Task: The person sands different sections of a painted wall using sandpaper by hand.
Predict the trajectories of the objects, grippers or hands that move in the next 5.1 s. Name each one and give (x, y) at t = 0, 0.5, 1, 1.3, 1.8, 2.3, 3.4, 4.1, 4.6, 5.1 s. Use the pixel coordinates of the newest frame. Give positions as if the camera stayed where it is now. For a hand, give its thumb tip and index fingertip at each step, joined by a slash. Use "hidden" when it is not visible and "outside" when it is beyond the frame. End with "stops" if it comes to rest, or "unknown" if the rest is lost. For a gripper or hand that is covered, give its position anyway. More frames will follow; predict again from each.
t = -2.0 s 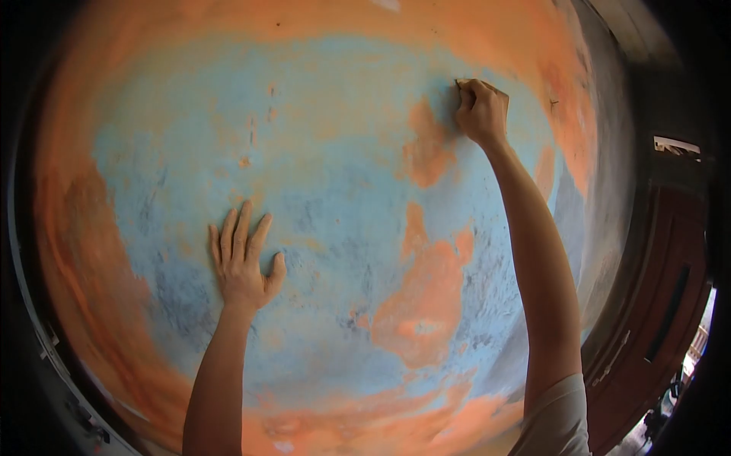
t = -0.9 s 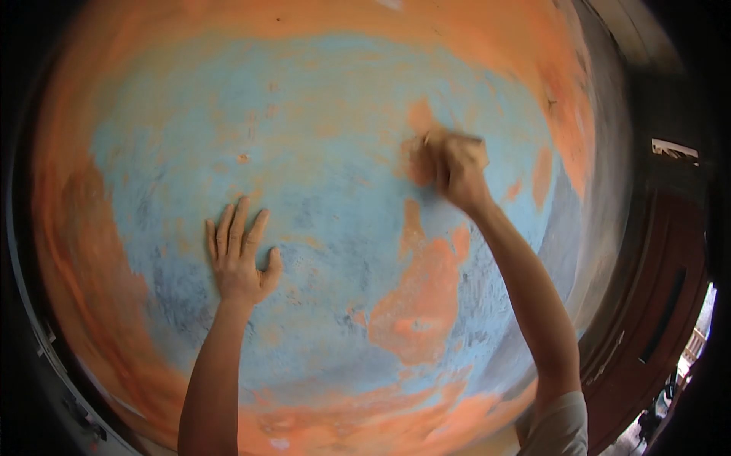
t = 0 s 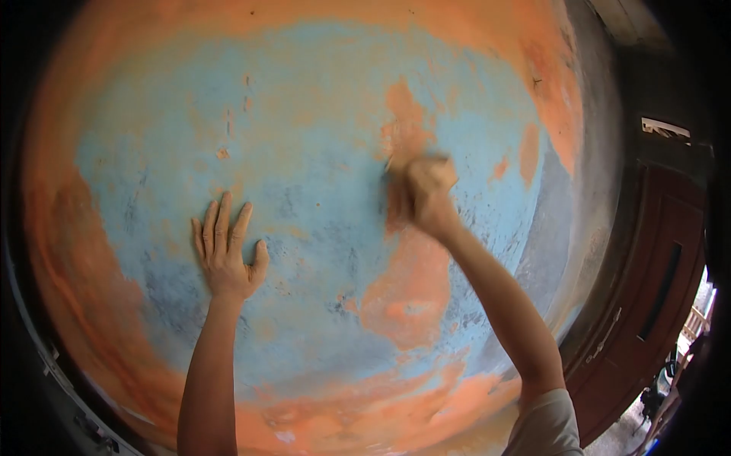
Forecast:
tan sandpaper sheet: (428, 172) (405, 280) (427, 292) (398, 305) (405, 286) (406, 290) (408, 227) (419, 245) (419, 279) (424, 279)
left hand: (259, 238)/(249, 204) (260, 240)/(250, 206) (261, 238)/(250, 205) (263, 240)/(249, 205) (402, 339)/(411, 333) (415, 311)/(418, 281) (428, 244)/(434, 218) (438, 272)/(440, 258) (427, 293)/(432, 282) (432, 296)/(442, 283)
right hand: (406, 179)/(407, 182) (393, 297)/(394, 300) (399, 303)/(398, 303) (387, 322)/(382, 310) (387, 315)/(389, 301) (408, 338)/(410, 321) (418, 355)/(436, 342) unknown

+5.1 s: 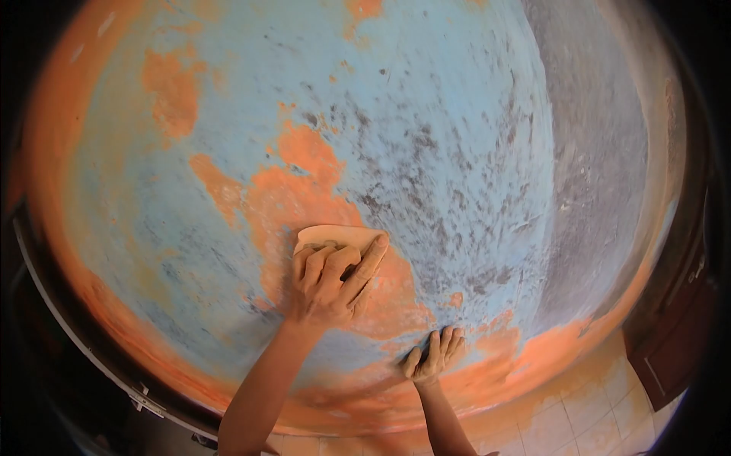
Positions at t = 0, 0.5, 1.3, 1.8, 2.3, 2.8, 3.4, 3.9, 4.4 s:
tan sandpaper sheet: (339, 251) (342, 250) (364, 266) (335, 250) (382, 285) (330, 252) (281, 193) (264, 191) (292, 212)
left hand: (369, 272)/(379, 247) (376, 280)/(387, 256) (380, 286)/(387, 255) (364, 276)/(368, 249) (396, 299)/(408, 273) (361, 276)/(369, 249) (318, 233)/(328, 196) (303, 219)/(312, 182) (304, 233)/(309, 198)
right hand: (418, 349)/(437, 330) (419, 350)/(437, 331) (420, 351)/(438, 332) (423, 350)/(437, 331) (419, 349)/(437, 331) (422, 350)/(439, 330) (421, 350)/(439, 331) (425, 359)/(446, 341) (425, 360)/(447, 341)

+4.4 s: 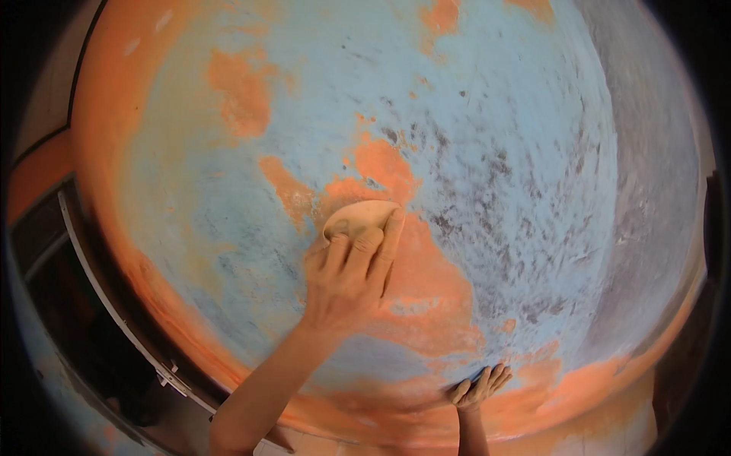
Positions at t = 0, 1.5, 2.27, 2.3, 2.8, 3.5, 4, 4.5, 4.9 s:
tan sandpaper sheet: (362, 225) (378, 219) (362, 216) (377, 223) (347, 205) (376, 225) (345, 201) (355, 210) (340, 203)
left hand: (372, 247)/(381, 212) (390, 246)/(398, 205) (381, 243)/(387, 207) (387, 245)/(394, 210) (378, 235)/(386, 194) (392, 252)/(404, 213) (375, 234)/(388, 191) (382, 234)/(390, 191) (377, 232)/(378, 187)

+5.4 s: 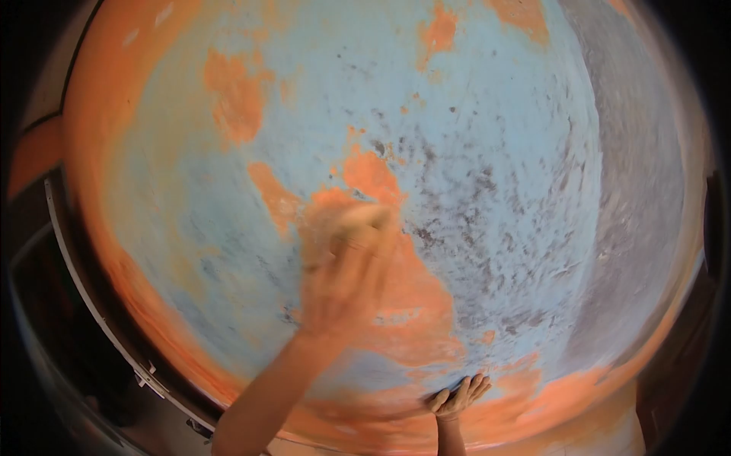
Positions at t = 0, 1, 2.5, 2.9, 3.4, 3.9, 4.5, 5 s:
tan sandpaper sheet: (360, 226) (300, 201) (308, 205) (359, 229) (320, 214) (368, 233) (262, 227) (328, 284)
left hand: (363, 253)/(377, 212) (330, 234)/(338, 192) (351, 235)/(357, 196) (382, 259)/(392, 218) (349, 247)/(356, 207) (384, 257)/(391, 218) (304, 248)/(298, 208) (342, 293)/(346, 258)

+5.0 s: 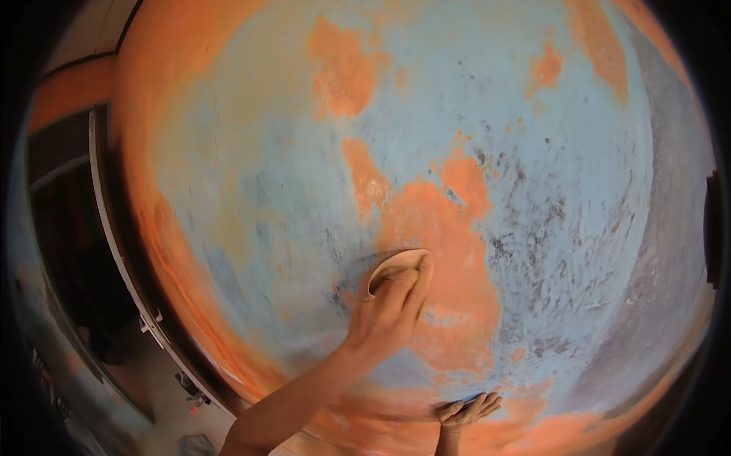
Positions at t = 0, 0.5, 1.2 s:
tan sandpaper sheet: (399, 272) (356, 261) (415, 298)
left hand: (407, 284)/(425, 251) (380, 286)/(385, 249) (429, 325)/(439, 290)

